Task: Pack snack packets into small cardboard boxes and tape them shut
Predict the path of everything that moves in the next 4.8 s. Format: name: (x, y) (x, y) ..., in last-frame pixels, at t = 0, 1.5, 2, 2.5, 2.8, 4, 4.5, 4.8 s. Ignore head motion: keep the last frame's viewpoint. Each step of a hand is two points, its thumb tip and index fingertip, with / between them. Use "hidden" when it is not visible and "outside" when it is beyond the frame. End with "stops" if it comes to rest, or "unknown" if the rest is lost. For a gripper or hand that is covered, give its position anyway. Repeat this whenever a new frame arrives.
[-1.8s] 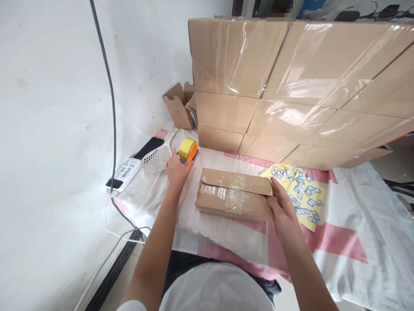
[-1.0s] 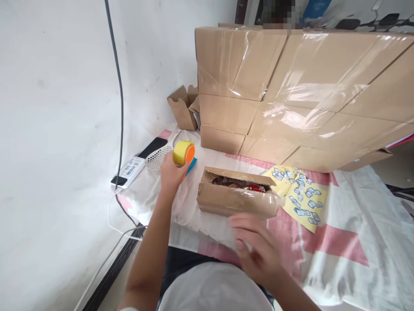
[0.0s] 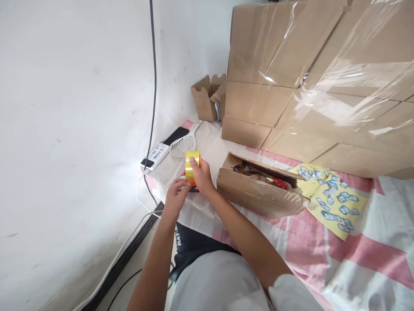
orange tape dispenser with yellow roll: (192, 169) hidden hidden (193, 178) (191, 181) hidden (197, 150) (197, 150)
strip of clear tape: hidden (188, 205) (188, 208) (187, 214) (187, 212) (172, 223) (176, 228) (189, 227)
left hand: (192, 182)/(192, 186) (191, 213)/(188, 212) (193, 215)/(191, 214) (188, 220)/(188, 222) (188, 217)/(189, 219) (174, 225)/(177, 226) (182, 234)/(186, 234) (196, 237)/(198, 238)

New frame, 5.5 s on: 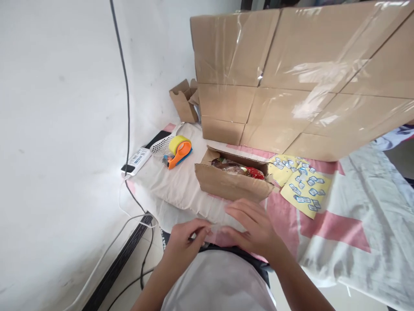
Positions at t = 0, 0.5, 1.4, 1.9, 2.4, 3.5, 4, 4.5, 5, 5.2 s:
strip of clear tape: (213, 229) (220, 194) (239, 169) (238, 167) (241, 161) (248, 164) (246, 169) (249, 158) (246, 160) (244, 136)
left hand: (206, 228)/(212, 232) (210, 192)/(218, 193) (231, 170)/(239, 170) (239, 162)/(234, 172) (241, 154)/(235, 165) (254, 151)/(247, 160) (248, 165)/(241, 175) (251, 146)/(249, 157) (252, 153)/(244, 163) (252, 145)/(242, 142)
right hand: (229, 225)/(225, 216) (265, 191)/(257, 183) (260, 186)/(256, 167) (261, 185)/(254, 171) (262, 185)/(255, 171) (265, 188)/(259, 174) stops

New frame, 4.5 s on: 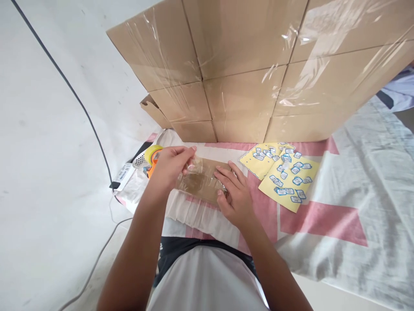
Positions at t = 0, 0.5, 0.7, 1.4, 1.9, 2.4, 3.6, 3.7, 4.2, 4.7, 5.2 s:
strip of clear tape: (195, 162) (197, 163) (185, 139) (175, 143) (171, 144) (169, 144) (174, 145) (175, 145) (176, 147) (170, 165) (163, 187)
scrap of used clear tape: hidden hidden hidden hidden (189, 152) (172, 196) (340, 142) (343, 143) (329, 147) hidden hidden
left hand: (195, 148)/(192, 161) (203, 154)/(195, 166) (193, 147)/(186, 146) (176, 148)/(178, 146) (172, 143)/(173, 144) (170, 145)/(173, 145) (173, 150)/(175, 148) (173, 150)/(175, 148) (175, 152)/(177, 151) (174, 180)/(178, 178) (169, 188)/(173, 186)
right hand: (221, 190)/(212, 175) (221, 191)/(212, 174) (220, 192)/(211, 175) (202, 159)/(205, 164) (190, 163)/(190, 167) (183, 196)/(178, 203) (331, 148)/(363, 132) (329, 151)/(373, 132) (347, 142)/(342, 149) (163, 166)/(169, 155) (159, 182)/(151, 177)

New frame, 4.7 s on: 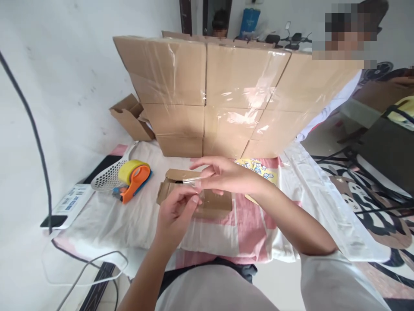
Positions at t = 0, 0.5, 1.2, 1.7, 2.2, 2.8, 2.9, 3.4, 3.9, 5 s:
strip of clear tape: (193, 181) (190, 205) (204, 208) (198, 203) (204, 209) (204, 205) (204, 204) (202, 200) (202, 201) (197, 202)
left hand: (197, 197)/(198, 194) (193, 205)/(194, 203) (204, 211)/(203, 208) (203, 213)/(203, 209) (205, 214)/(203, 210) (207, 212)/(205, 207) (206, 211)/(204, 206) (205, 208)/(202, 205) (205, 209)/(202, 205) (201, 207)/(199, 205)
right hand: (195, 183)/(189, 172) (193, 199)/(181, 195) (208, 189)/(190, 188) (204, 203)/(185, 188) (204, 198)/(198, 189) (203, 190)/(204, 191) (203, 189)/(204, 188) (202, 185)/(208, 194) (202, 179)/(208, 190) (195, 198)/(195, 191)

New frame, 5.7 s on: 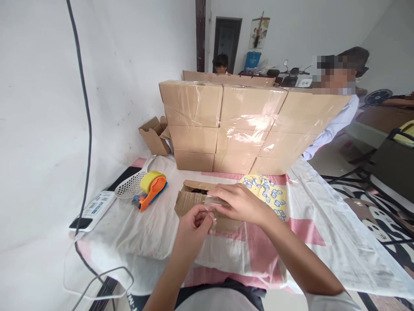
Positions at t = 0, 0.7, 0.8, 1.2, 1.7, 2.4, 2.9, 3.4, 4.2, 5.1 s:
small cardboard box of snack packets: (210, 206) (210, 206) (210, 206) (209, 207) (210, 207) (208, 214) (209, 218) (215, 198) (209, 193) (208, 193)
strip of clear tape: (212, 207) (214, 215) (209, 209) (211, 195) (211, 198) (211, 204) (213, 205) (218, 190) (212, 186) (209, 188)
small blue and white sticker: hidden hidden hidden hidden hidden hidden hidden hidden (272, 206) (238, 202)
left hand: (214, 214)/(212, 213) (156, 202)/(154, 204) (174, 203)/(176, 209) (211, 220)/(218, 209) (211, 223)/(218, 212) (210, 231)/(218, 217) (216, 225)/(216, 215) (218, 207)/(221, 196) (216, 208)/(220, 197) (212, 213)/(214, 198)
right hand: (214, 204)/(209, 198) (231, 209)/(223, 201) (221, 195)/(214, 186) (214, 187)/(209, 177) (217, 179)/(220, 165) (206, 191)/(212, 187) (275, 194)/(270, 195) (281, 204)/(273, 199) (273, 208)/(270, 207) (237, 200)/(239, 202)

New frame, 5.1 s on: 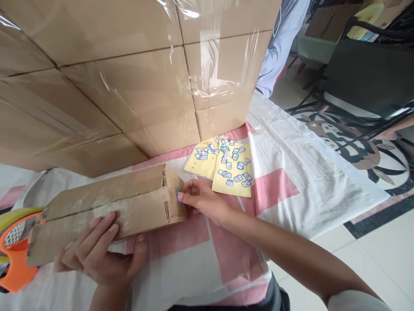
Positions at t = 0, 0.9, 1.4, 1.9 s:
small cardboard box of snack packets: (110, 213) (112, 213) (249, 158) (278, 107)
strip of clear tape: (110, 203) (114, 200) (277, 131) hidden
left hand: (142, 233)/(113, 225) (140, 234)/(117, 231) (118, 247)/(50, 262) (133, 239)/(110, 230)
right hand: (172, 198)/(184, 193) (171, 248)/(175, 177) (277, 219)/(303, 154) (269, 133)/(318, 111)

